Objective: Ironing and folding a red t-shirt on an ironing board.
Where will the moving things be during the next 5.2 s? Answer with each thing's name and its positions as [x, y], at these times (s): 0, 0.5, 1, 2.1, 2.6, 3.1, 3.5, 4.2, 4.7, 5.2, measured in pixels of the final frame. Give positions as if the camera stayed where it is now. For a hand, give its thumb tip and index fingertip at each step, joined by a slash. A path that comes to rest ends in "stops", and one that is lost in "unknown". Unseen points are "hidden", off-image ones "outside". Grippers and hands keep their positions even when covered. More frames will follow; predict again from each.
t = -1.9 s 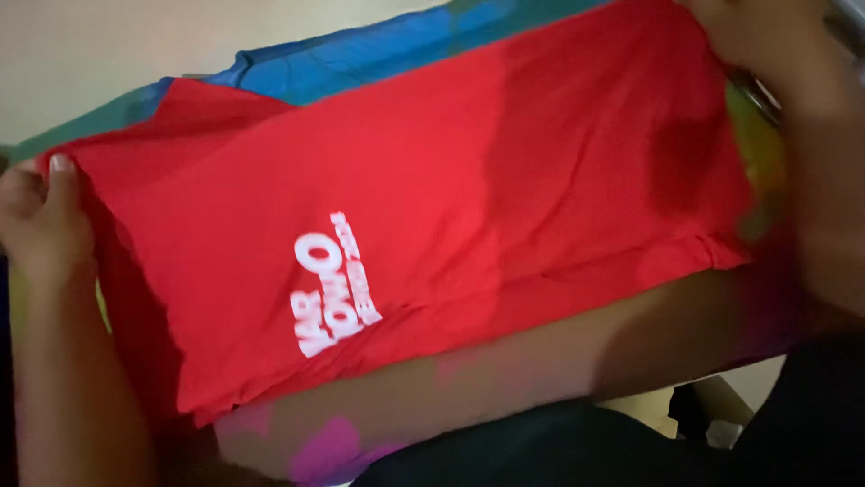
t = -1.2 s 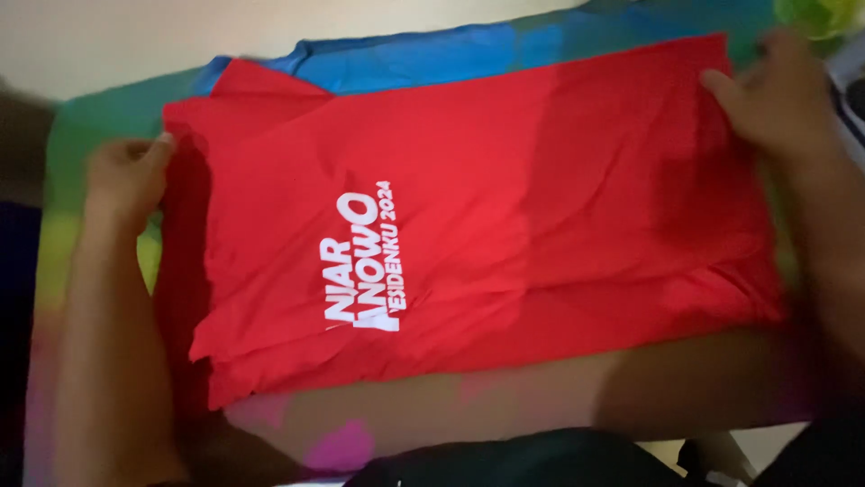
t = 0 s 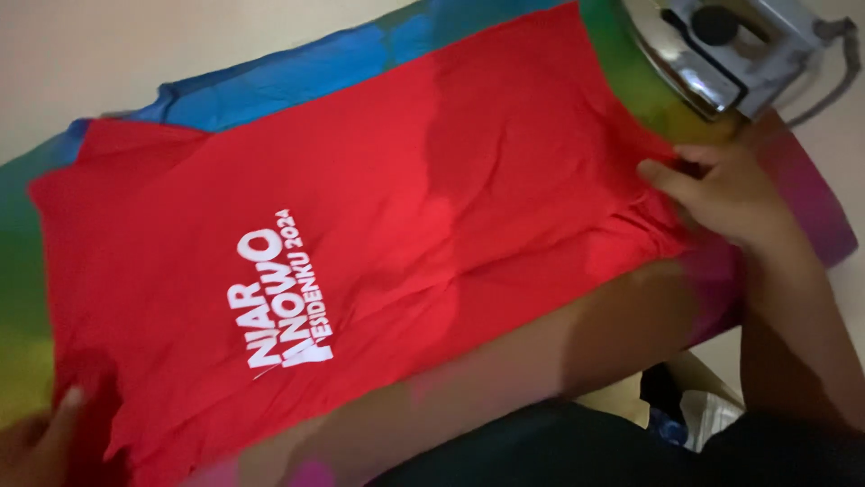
gray and silver iron: [723, 51] [723, 51] [723, 51] [723, 51] [673, 56] [628, 59] [554, 111] [555, 63] [597, 35] [594, 26]
right hand: [640, 165]/[671, 150] [668, 145]/[661, 149] [613, 67]/[625, 75] [593, 61]/[626, 21] unknown

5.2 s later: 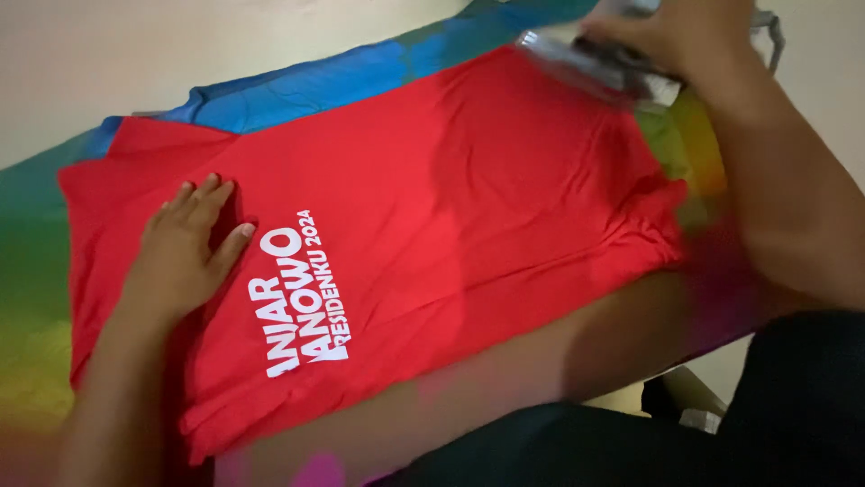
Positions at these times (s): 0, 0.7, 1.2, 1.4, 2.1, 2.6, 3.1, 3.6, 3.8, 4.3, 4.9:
gray and silver iron: [615, 54] [469, 146] [494, 110] [462, 174] [397, 208] [352, 206] [338, 189] [346, 176] [303, 160] [202, 191] [139, 203]
left hand: [253, 226]/[229, 181] [241, 234]/[214, 182] [230, 231]/[210, 180] [229, 231]/[211, 181] [156, 235]/[138, 188] [159, 241]/[141, 193] [159, 235]/[141, 190] [67, 217]/[48, 217] [73, 221]/[77, 241] [70, 218]/[69, 237] [53, 225]/[62, 233]
right hand: [547, 63]/[603, 42] [421, 151]/[463, 114] [444, 116]/[488, 81] [432, 193]/[453, 148] [371, 232]/[389, 182] [312, 223]/[347, 171] [295, 206]/[331, 152] [302, 189]/[328, 135] [259, 173]/[285, 123] [145, 208]/[183, 156] [67, 215]/[100, 155]

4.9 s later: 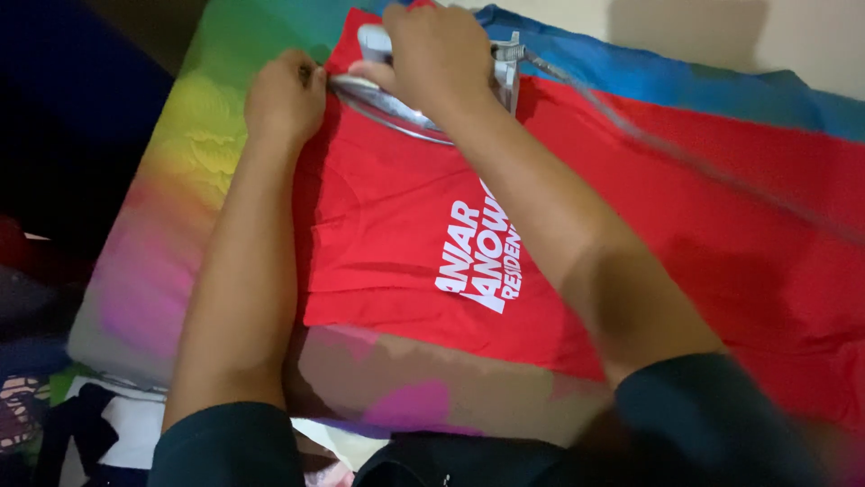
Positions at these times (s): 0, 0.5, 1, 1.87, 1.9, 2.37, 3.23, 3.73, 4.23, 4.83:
gray and silver iron: [412, 92] [409, 118] [397, 123] [427, 86] [428, 87] [530, 115] [729, 185] [795, 196] outside outside
left hand: [317, 70]/[316, 79] [327, 73]/[322, 73] [332, 69]/[326, 68] [330, 67]/[327, 73] [329, 67]/[327, 74] [330, 69]/[327, 78] [491, 192]/[510, 131] [484, 211]/[498, 154] [485, 205]/[494, 151] [475, 203]/[484, 149]
right hand: [347, 69]/[400, 35] [354, 118]/[398, 73] [336, 120]/[383, 76] [367, 57]/[424, 29] [367, 56]/[425, 32] [479, 74]/[539, 57] [667, 153]/[748, 143] [726, 166]/[801, 154] outside [843, 322]/outside

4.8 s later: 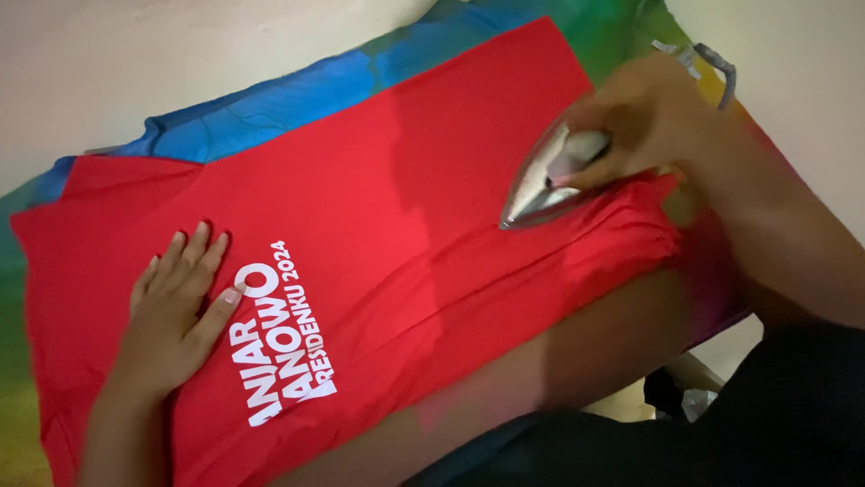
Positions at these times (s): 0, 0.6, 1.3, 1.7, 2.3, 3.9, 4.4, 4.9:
red t-shirt with white lettering: [362, 260] [362, 260] [362, 260] [362, 260] [363, 254] [358, 229] [331, 222] [331, 221]
gray and silver iron: [574, 162] [566, 75] [650, 146] [686, 84] stops
left hand: [240, 290]/[221, 234] [242, 286]/[224, 231] [238, 286]/[221, 230] [195, 276]/[184, 235] [98, 284]/[39, 315] outside outside [102, 437]/[97, 466]
right hand: [559, 184]/[564, 142] [513, 56]/[557, 22] [605, 136]/[677, 112] [657, 32]/[724, 9] [537, 61]/[578, 42] outside [521, 36]/[546, 5] [587, 175]/[614, 150]

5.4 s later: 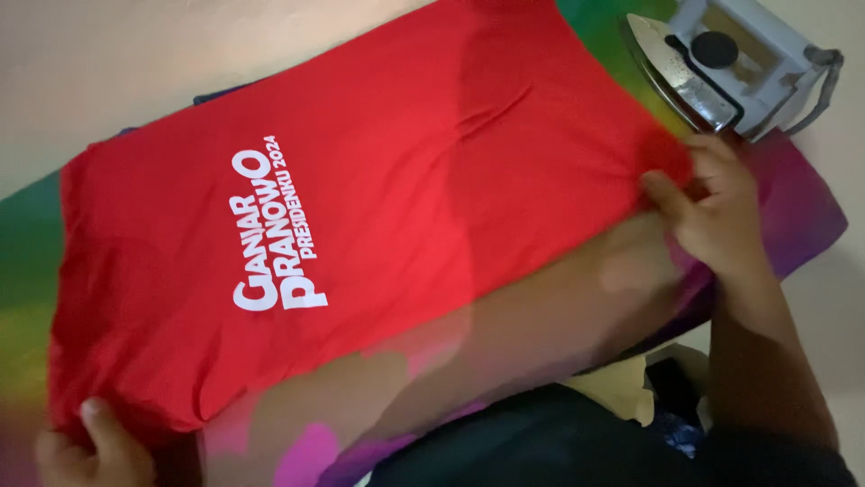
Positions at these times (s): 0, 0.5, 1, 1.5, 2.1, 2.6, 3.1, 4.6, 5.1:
red t-shirt with white lettering: [362, 196] [368, 197] [370, 188] [383, 204] [375, 213] stops
gray and silver iron: [719, 68] [719, 68] [719, 68] [719, 68] [719, 68] [674, 72] [636, 77] [531, 93] [503, 85]
left hand: [93, 399]/[86, 427] [119, 406]/[114, 408] [70, 419]/[57, 418] [125, 422]/[138, 424] [134, 345]/[62, 339] [577, 280]/[573, 215] [586, 335]/[615, 283] [594, 341]/[630, 289] [596, 340]/[631, 290]
right hand: [649, 174]/[654, 165] [656, 190]/[659, 180] [706, 170]/[724, 134] [690, 243]/[704, 212] [732, 203]/[745, 178] unknown

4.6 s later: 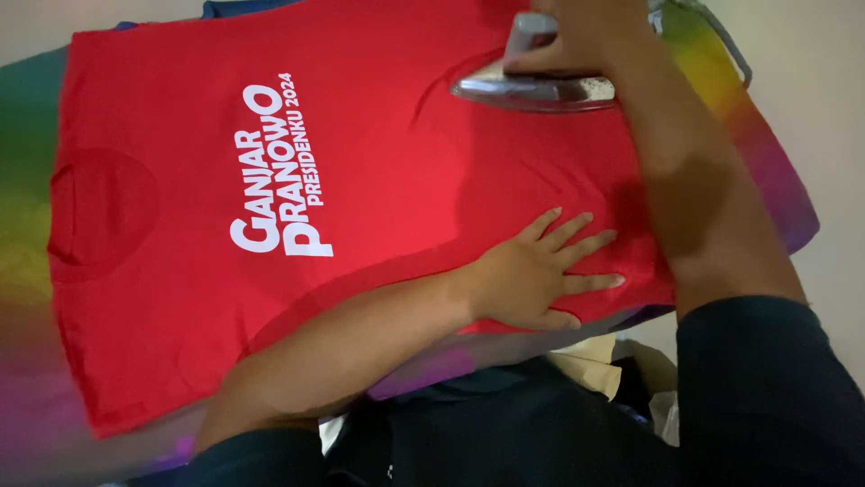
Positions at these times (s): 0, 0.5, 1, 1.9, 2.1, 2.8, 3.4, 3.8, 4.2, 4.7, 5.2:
gray and silver iron: [551, 70] [523, 58] [473, 74] [382, 128] [350, 104] [273, 106] [238, 148] [236, 163] [255, 175] [318, 235] [359, 149]
left hand: [580, 326]/[621, 279] [582, 325]/[622, 280] [583, 324]/[612, 277] [191, 175]/[159, 135] [186, 169]/[153, 130] [113, 153]/[97, 133] [123, 162]/[90, 137] [122, 160]/[89, 136] [118, 157]/[86, 134] [116, 156]/[84, 132] [209, 168]/[186, 130]
right hand: [506, 68]/[549, 30] [476, 35]/[526, 11] [437, 69]/[475, 39] [352, 137]/[379, 101] [306, 86]/[343, 61] [224, 92]/[257, 66] [209, 160]/[228, 112] [214, 169]/[240, 127] [231, 188]/[266, 144] [338, 253]/[354, 205] [332, 155]/[377, 115]

